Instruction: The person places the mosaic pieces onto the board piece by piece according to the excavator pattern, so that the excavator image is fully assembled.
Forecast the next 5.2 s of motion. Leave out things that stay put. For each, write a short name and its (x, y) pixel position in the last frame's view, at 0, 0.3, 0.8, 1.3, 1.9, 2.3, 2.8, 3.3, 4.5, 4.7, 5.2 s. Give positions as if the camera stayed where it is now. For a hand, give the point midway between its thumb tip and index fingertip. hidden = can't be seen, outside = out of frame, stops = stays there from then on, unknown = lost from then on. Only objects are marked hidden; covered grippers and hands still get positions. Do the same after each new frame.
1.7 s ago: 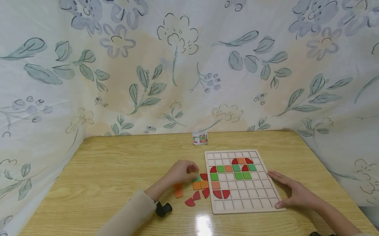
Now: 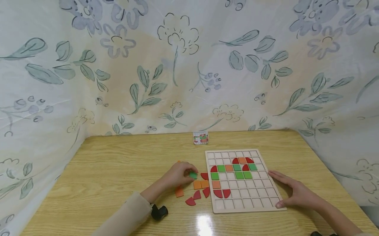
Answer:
green square tile: (193, 176) (192, 171) (206, 172) (238, 173) (253, 172) (256, 173) stops
left hand: (197, 177) (196, 173) (212, 174) (243, 176) (258, 174) (261, 176) (262, 176) (257, 174) (185, 169) (185, 168) (189, 170)

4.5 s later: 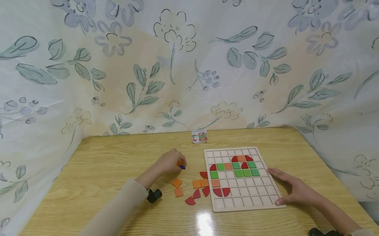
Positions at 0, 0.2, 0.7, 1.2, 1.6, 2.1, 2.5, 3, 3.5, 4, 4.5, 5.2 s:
blue and white tile: (182, 167) (183, 166) (185, 166) (185, 166) (185, 163) (195, 162) (214, 163) (240, 166) (258, 165) (262, 163) stops
left hand: (184, 169) (184, 168) (188, 169) (188, 168) (189, 166) (199, 165) (219, 166) (245, 169) (264, 168) (266, 166) stops

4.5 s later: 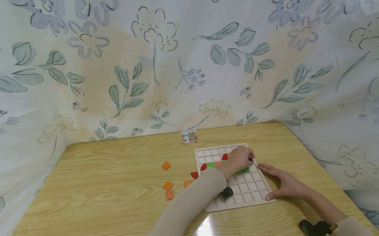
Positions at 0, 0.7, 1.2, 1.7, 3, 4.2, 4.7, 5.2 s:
orange square tile: (170, 195) (170, 195) (170, 195) (170, 195) (169, 195) (166, 195) (166, 195) (163, 188)
left hand: (255, 161) (256, 160) (230, 153) (186, 156) (173, 196) (168, 197) (168, 199) (167, 190)

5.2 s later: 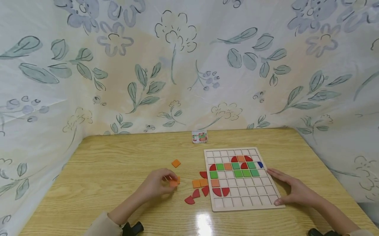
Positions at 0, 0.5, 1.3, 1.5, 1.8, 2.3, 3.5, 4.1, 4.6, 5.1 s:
orange square tile: (174, 184) (204, 181) (246, 171) (254, 172) (260, 170) (264, 172) stops
left hand: (178, 186) (209, 184) (250, 174) (258, 174) (265, 172) (268, 173) (242, 174) (194, 169) (205, 174) (205, 175)

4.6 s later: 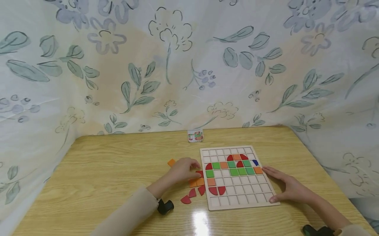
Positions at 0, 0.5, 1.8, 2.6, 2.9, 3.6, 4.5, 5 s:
red quarter-circle tile: (200, 173) (198, 172) (196, 174) (229, 183) (238, 188) stops
left hand: (202, 174) (202, 175) (201, 176) (234, 185) (244, 191) (245, 189) (201, 187) (188, 206)

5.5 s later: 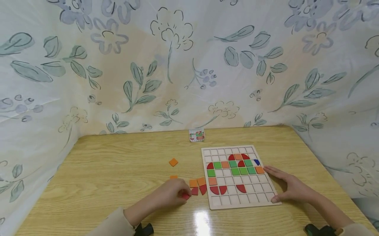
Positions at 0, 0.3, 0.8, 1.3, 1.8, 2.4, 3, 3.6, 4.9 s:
red quarter-circle tile: (185, 196) (184, 195) (179, 188) (180, 188) (179, 187) (179, 187) (216, 181) (238, 178) (239, 179)
left hand: (189, 200) (187, 197) (184, 192) (184, 191) (183, 191) (183, 189) (220, 185) (243, 180) (191, 168)

